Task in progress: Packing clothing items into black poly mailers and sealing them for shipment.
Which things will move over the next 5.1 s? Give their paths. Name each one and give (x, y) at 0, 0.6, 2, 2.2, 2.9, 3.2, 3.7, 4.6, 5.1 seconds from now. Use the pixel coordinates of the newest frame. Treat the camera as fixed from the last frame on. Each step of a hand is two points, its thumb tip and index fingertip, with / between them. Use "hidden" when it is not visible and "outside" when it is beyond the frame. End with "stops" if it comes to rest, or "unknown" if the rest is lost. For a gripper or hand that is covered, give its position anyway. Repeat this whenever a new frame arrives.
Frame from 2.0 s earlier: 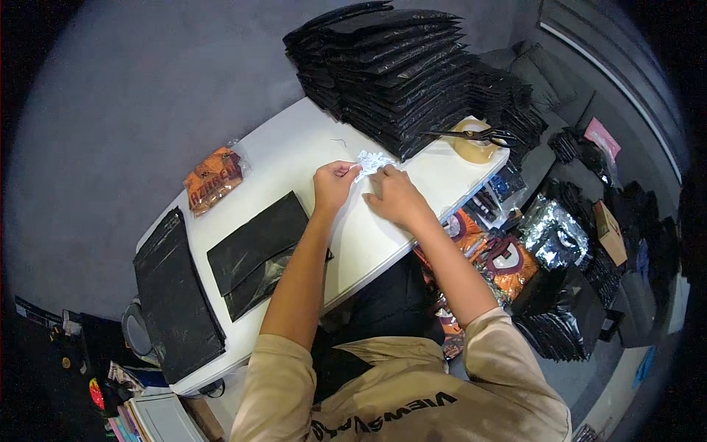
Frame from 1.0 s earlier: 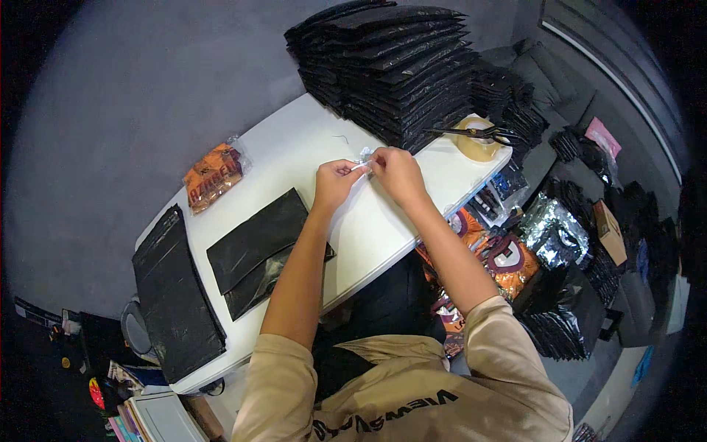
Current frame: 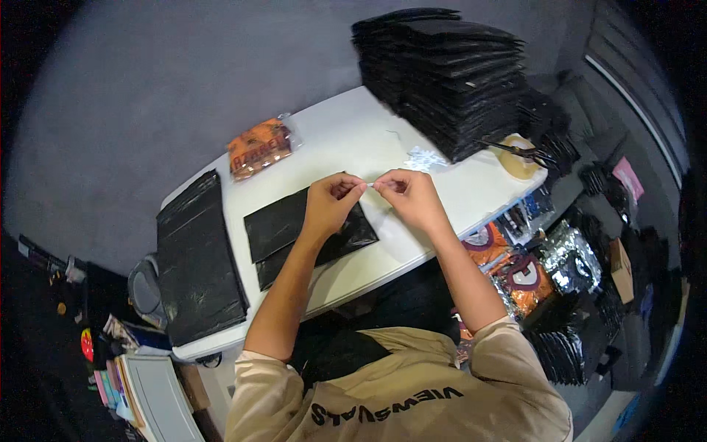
folded black poly mailer package: (294, 229) (317, 228) (314, 226) (313, 227) (313, 227) (312, 227) stops
small white paper label: (370, 185) (292, 225) (304, 235) stops
left hand: (363, 186)/(363, 184) (287, 227)/(284, 226) (300, 241)/(298, 236) (300, 242)/(297, 236) (300, 241)/(297, 237) (296, 239)/(294, 235) (297, 242)/(294, 236) (298, 241)/(294, 235) (280, 234)/(278, 233)
right hand: (378, 186)/(378, 184) (316, 250)/(308, 236) (322, 249)/(316, 234) (321, 249)/(314, 234) (322, 249)/(315, 233) stops

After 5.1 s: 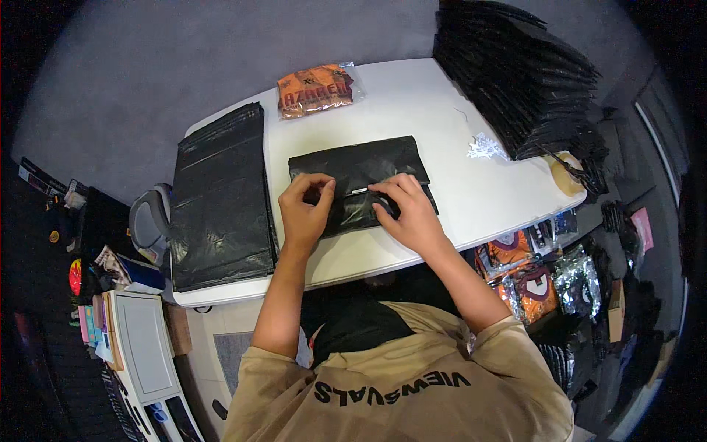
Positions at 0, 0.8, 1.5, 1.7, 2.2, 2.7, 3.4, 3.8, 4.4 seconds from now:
piece of clear tape: hidden hidden (526, 222) (524, 222) (524, 218) (456, 208) (367, 170) (357, 158) (356, 175)
left hand: (333, 184)/(331, 183) (515, 206)/(520, 184) (525, 217)/(528, 212) (524, 218)/(527, 215) (518, 211)/(520, 206) (450, 212)/(455, 194) (354, 178)/(355, 162) (340, 161)/(344, 149) (345, 177)/(342, 156)
right hand: (378, 208)/(375, 187) (540, 247)/(504, 210) (508, 240)/(522, 229) (503, 241)/(518, 232) (503, 245)/(517, 237) (464, 210)/(467, 199) (380, 169)/(380, 166) (366, 161)/(366, 159) (366, 173)/(368, 171)

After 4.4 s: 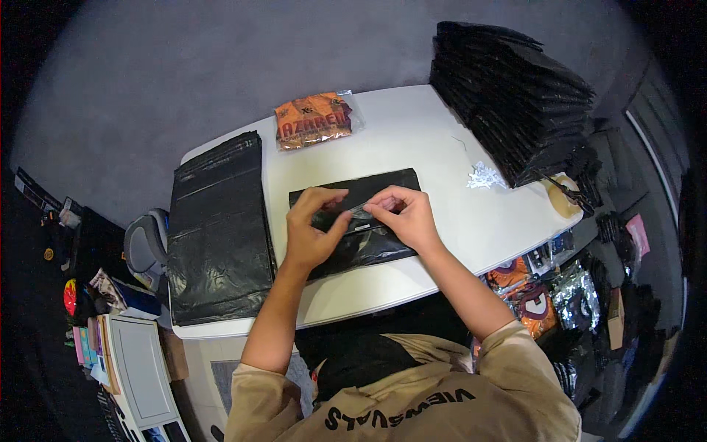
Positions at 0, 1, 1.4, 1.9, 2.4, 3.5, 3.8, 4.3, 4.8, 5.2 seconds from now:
piece of clear tape: (357, 211) (359, 213) (356, 207) (355, 210) (355, 212) (361, 219) (361, 221) stops
left hand: (346, 214)/(343, 193) (351, 212)/(350, 204) (346, 204)/(345, 200) (342, 206)/(337, 200) (350, 213)/(343, 202) (349, 214)/(347, 209) (350, 216)/(348, 211) (351, 219)/(348, 215) stops
right hand: (367, 209)/(369, 206) (363, 210)/(371, 208) (362, 213)/(368, 203) (371, 211)/(378, 202) (369, 223)/(367, 214) (378, 232)/(376, 226) (379, 232)/(376, 225) (380, 235)/(376, 229) stops

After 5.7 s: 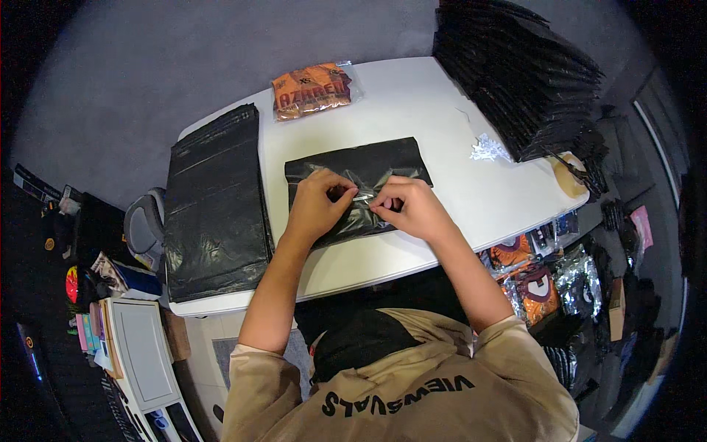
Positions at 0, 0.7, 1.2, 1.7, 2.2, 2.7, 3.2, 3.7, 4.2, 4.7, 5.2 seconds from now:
left hand: (353, 191)/(350, 186) (345, 198)/(350, 184) (359, 220)/(355, 198) (344, 214)/(335, 191) (358, 225)/(354, 216) (361, 167)/(348, 144) (334, 170)/(311, 151) (339, 163)/(324, 147) (364, 202)/(333, 167) (337, 203)/(300, 182) (291, 180)/(274, 162)
right hand: (378, 211)/(377, 205) (378, 219)/(371, 203) (371, 220)/(367, 190) (375, 214)/(375, 193) (377, 218)/(386, 209) (359, 169)/(356, 142) (378, 159)/(385, 137) (372, 161)/(379, 139) (369, 189)/(376, 150) (402, 184)/(414, 153) (375, 174)/(384, 145)

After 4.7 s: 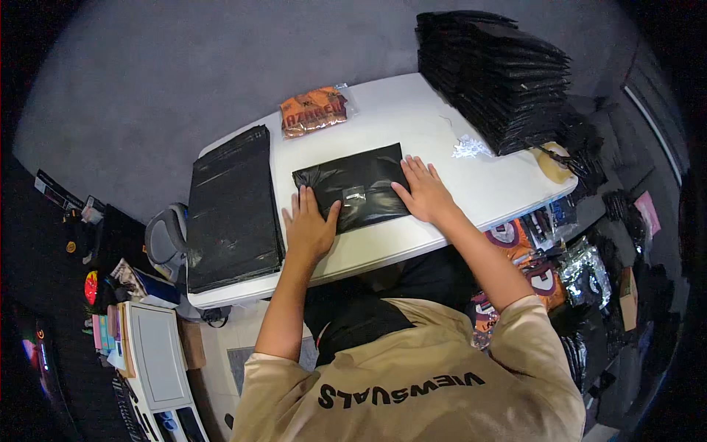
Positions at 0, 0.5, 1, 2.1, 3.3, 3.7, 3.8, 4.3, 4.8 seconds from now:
folded black poly mailer package: (353, 191) (346, 195) (353, 194) (321, 170) (355, 193) stops
left hand: (337, 205)/(305, 190) (298, 189)/(283, 175) (307, 192)/(291, 212) (344, 103)/(346, 113) (349, 213)/(334, 184) (343, 198)/(322, 174) (364, 186)/(347, 161) (334, 190)/(314, 170) (343, 214)/(326, 183)
right hand: (393, 186)/(404, 159) (369, 179)/(376, 155) (391, 179)/(394, 157) (316, 242)/(323, 190) (382, 188)/(385, 161) (374, 185)/(379, 161) (354, 184)/(355, 159) (383, 173)/(393, 149) (374, 204)/(377, 171)

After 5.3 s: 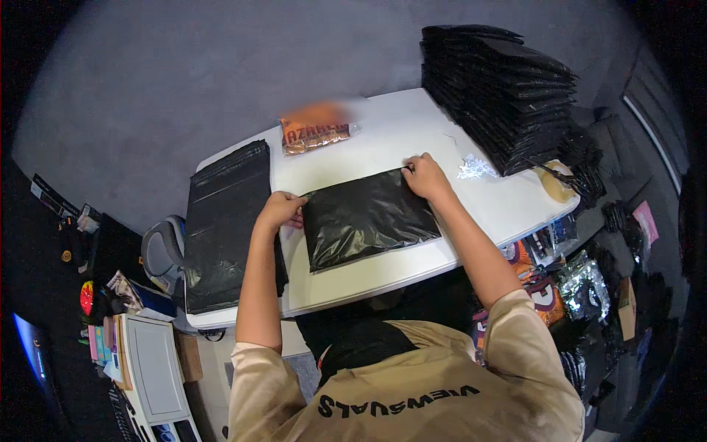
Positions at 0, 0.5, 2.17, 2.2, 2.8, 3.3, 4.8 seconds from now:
folded black poly mailer package: (366, 218) (357, 195) (370, 230) (370, 230) (373, 232) (369, 232) (380, 140)
left hand: (305, 195)/(302, 204) (281, 178)/(282, 182) (300, 207)/(294, 225) (299, 208)/(293, 225) (311, 214)/(300, 221) (327, 222)/(309, 201) (332, 143)/(326, 151)
right hand: (402, 169)/(407, 159) (417, 140)/(418, 141) (416, 184)/(426, 190) (417, 184)/(427, 190) (418, 190)/(428, 185) (404, 212)/(414, 182) (428, 125)/(432, 122)

